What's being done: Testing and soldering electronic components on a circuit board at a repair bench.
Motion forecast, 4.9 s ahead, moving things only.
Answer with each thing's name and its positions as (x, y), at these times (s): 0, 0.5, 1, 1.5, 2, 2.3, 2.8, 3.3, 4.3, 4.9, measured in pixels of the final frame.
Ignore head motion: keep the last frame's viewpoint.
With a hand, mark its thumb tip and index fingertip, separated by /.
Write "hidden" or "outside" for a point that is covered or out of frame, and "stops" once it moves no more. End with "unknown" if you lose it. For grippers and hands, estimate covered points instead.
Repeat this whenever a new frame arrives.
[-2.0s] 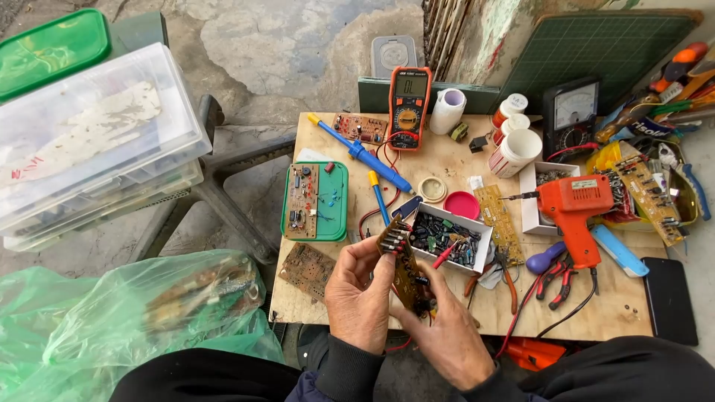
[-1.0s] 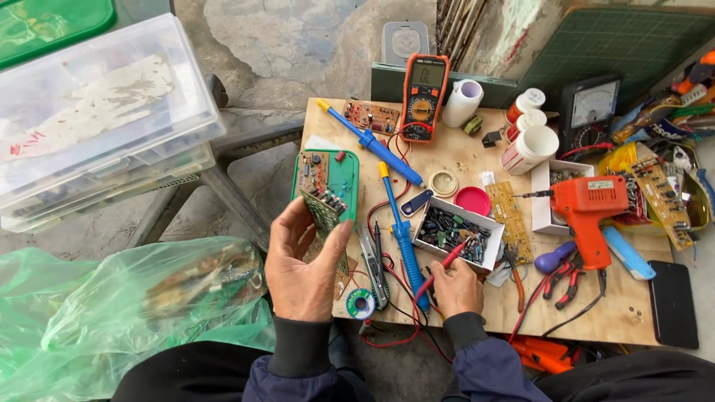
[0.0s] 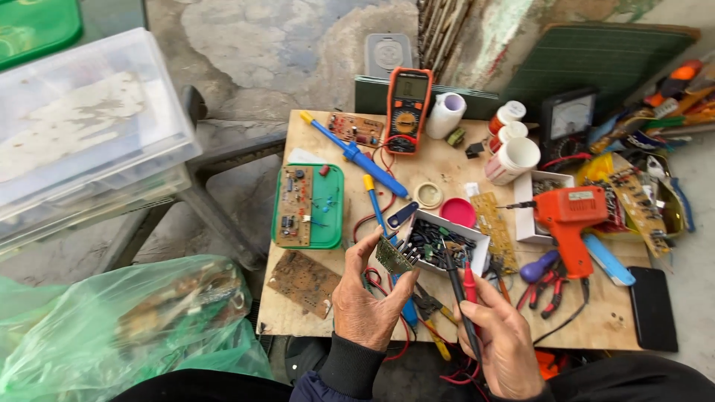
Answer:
long circuit board, green and brown sides: (393, 257) (428, 272) (429, 272) (456, 262) (465, 258) (464, 253) (462, 254) (450, 266) (447, 268) (466, 236)
red multimeter probe: (470, 287) (501, 300) (490, 301) (504, 295) (510, 286) (510, 282) (511, 284) (509, 288) hidden (570, 280)
black multimeter probe: (459, 293) (559, 331) (500, 307) (491, 302) (506, 273) (500, 267) (505, 271) (506, 279) (504, 327) (464, 254)
left hand: (412, 273)/(377, 232) (441, 284)/(412, 252) (442, 278)/(417, 241) (468, 273)/(446, 230) (478, 268)/(462, 224) (474, 261)/(461, 225) (473, 262)/(454, 229) (484, 274)/(486, 278) (476, 278)/(475, 284) (449, 244)/(453, 250)
right hand: (467, 300)/(459, 272) (490, 307)/(470, 293) (470, 303)/(457, 278) (483, 289)/(477, 262) (493, 280)/(486, 255) (493, 278)/(489, 253) (494, 279)/(489, 255) (491, 285)/(486, 263) (488, 281)/(481, 276) (566, 246)/(548, 232)

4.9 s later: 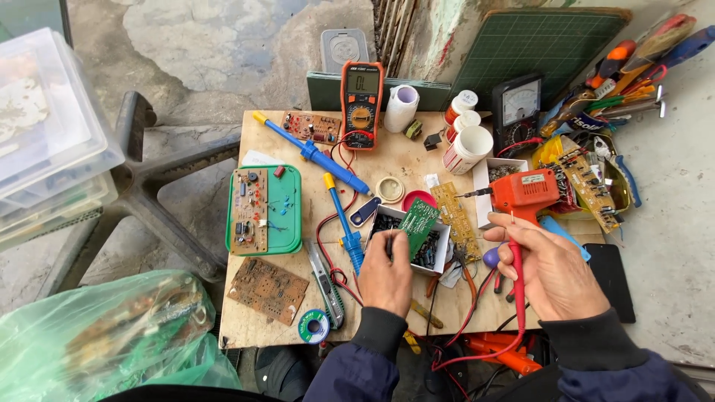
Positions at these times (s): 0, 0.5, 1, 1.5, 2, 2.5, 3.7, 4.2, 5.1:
long circuit board, green and brown sides: (417, 228) (430, 227) (420, 263) (411, 270) (397, 275) (399, 278) (400, 283) (397, 289) (395, 291)
red multimeter probe: (516, 262) (506, 267) (470, 301) (464, 306) (464, 309) (467, 310) hidden (473, 325) (465, 329)
left hand: (399, 237)/(406, 243) (434, 244)/(414, 211) (427, 280)/(411, 239) (405, 285)/(390, 250) (421, 289)/(426, 285) (426, 290)/(432, 286) (426, 294)/(433, 291) (418, 309)/(424, 305) (416, 313)/(425, 310)
right hand: (510, 229)/(495, 216) (496, 238)/(481, 225) (452, 271)/(443, 260) (446, 279)/(440, 264) (444, 283)/(442, 272) (446, 286)/(440, 279) (450, 293)/(442, 286) (443, 309)/(437, 297) (440, 311)/(434, 300)

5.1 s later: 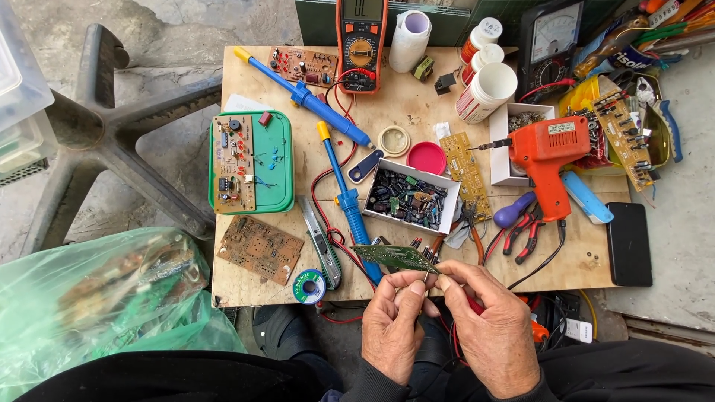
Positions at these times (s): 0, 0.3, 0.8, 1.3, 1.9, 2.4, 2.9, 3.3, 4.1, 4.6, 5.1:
long circuit board, green and brown sides: (394, 258) (394, 258) (393, 258) (393, 259) (393, 259) (391, 261) (392, 259) (381, 270) (338, 294) (329, 290) (337, 295)
red multimeter probe: (473, 303) (474, 304) (473, 306) (474, 308) (463, 308) hidden hidden hidden (415, 303) (402, 304) (408, 305)
left hand: (417, 282)/(427, 278) (419, 283)/(428, 278) (420, 283)/(427, 277) (419, 282)/(427, 277) (413, 289)/(420, 281) (399, 296)/(406, 287) (389, 300)/(394, 283) (400, 302)/(364, 248) (359, 312)/(322, 259) (344, 315)/(315, 259) (344, 321)/(322, 262)
right hand: (445, 282)/(439, 269) (445, 283)/(440, 267) (445, 284)/(438, 270) (445, 285)/(437, 271) (440, 289)/(433, 274) (428, 293)/(423, 274) (429, 293)/(420, 275) (404, 300)/(399, 282) (372, 297)/(359, 291) (354, 296)/(351, 314) (360, 301)/(363, 320)

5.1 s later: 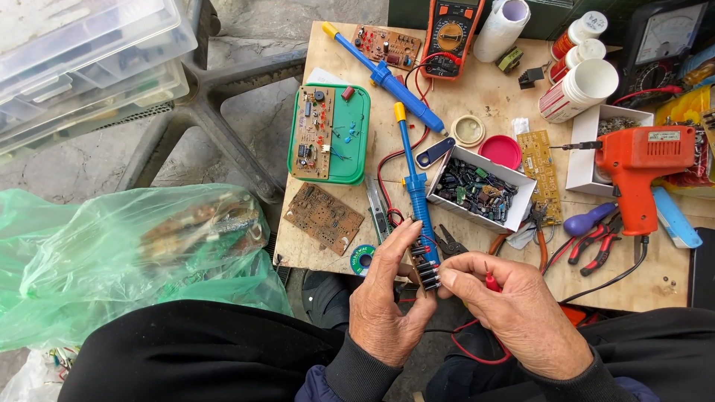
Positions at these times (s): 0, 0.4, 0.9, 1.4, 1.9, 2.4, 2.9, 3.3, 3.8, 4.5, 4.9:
long circuit board, green and brown sides: (422, 262) (422, 263) (424, 266) (427, 258) (422, 241) (422, 240) (423, 241) stops
red multimeter probe: (493, 285) (497, 285) (497, 284) (497, 281) (490, 263) (486, 262) (491, 261) stops
left hand: (427, 288)/(418, 227) (419, 291)/(416, 227) (420, 292)/(421, 228) (420, 282)/(422, 223) (424, 269)/(415, 201) (425, 268)/(415, 200) (421, 270)/(417, 202) (415, 268)/(418, 203) (418, 269)/(421, 204) stops
right hand: (442, 273)/(440, 292) (447, 273)/(440, 276) (445, 275)/(442, 282) (447, 269)/(442, 277) (443, 250)/(439, 261) (440, 248)/(438, 257) (443, 248)/(437, 261) (441, 249)/(440, 268) (444, 251)/(440, 266) stops

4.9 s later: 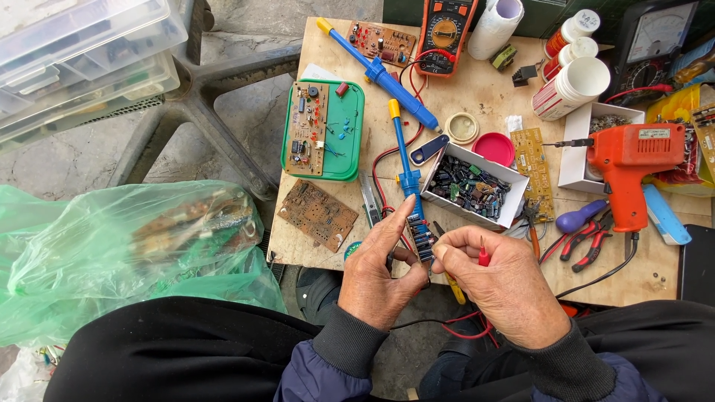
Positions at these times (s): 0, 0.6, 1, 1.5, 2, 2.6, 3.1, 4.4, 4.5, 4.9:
right hand: (437, 249)/(435, 263) (438, 245)/(430, 260) (439, 252)/(432, 254) (438, 252)/(432, 255) (440, 252)/(436, 250) (440, 251)/(434, 246) (439, 253)/(434, 247) (440, 254)/(437, 219) (437, 256)/(428, 225) (436, 256)/(427, 233)

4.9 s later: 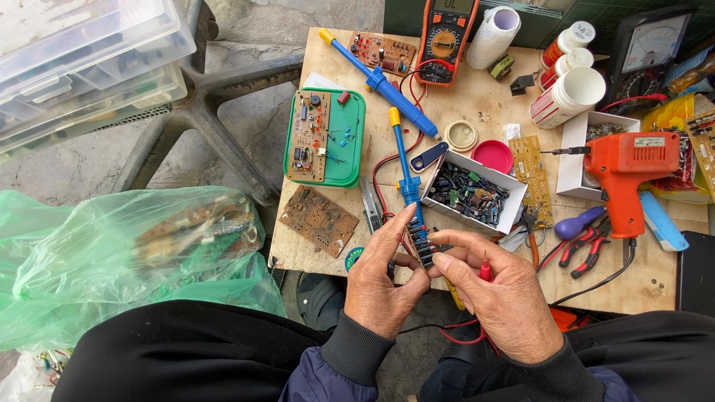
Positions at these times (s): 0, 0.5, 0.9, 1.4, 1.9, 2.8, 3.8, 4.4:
long circuit board, green and brown sides: (419, 245) (420, 243) (424, 243) (423, 241) (415, 244) (429, 271) stops
red multimeter probe: (485, 272) (483, 275) (483, 276) (482, 276) (526, 262) (492, 267) (500, 258) (492, 255)
left hand: (416, 273)/(415, 210) (418, 273)/(415, 208) (422, 272)/(420, 209) (423, 269)/(418, 208) (395, 229)/(399, 196) (392, 217)/(438, 212) (400, 215)/(442, 213) (400, 216)/(440, 213)
right hand: (436, 262)/(427, 239) (436, 263)/(425, 227) (438, 265)/(426, 227) (438, 265)/(430, 219) (483, 241)/(475, 225) (443, 242)/(445, 213) (465, 230)/(463, 219) (456, 230)/(457, 217)

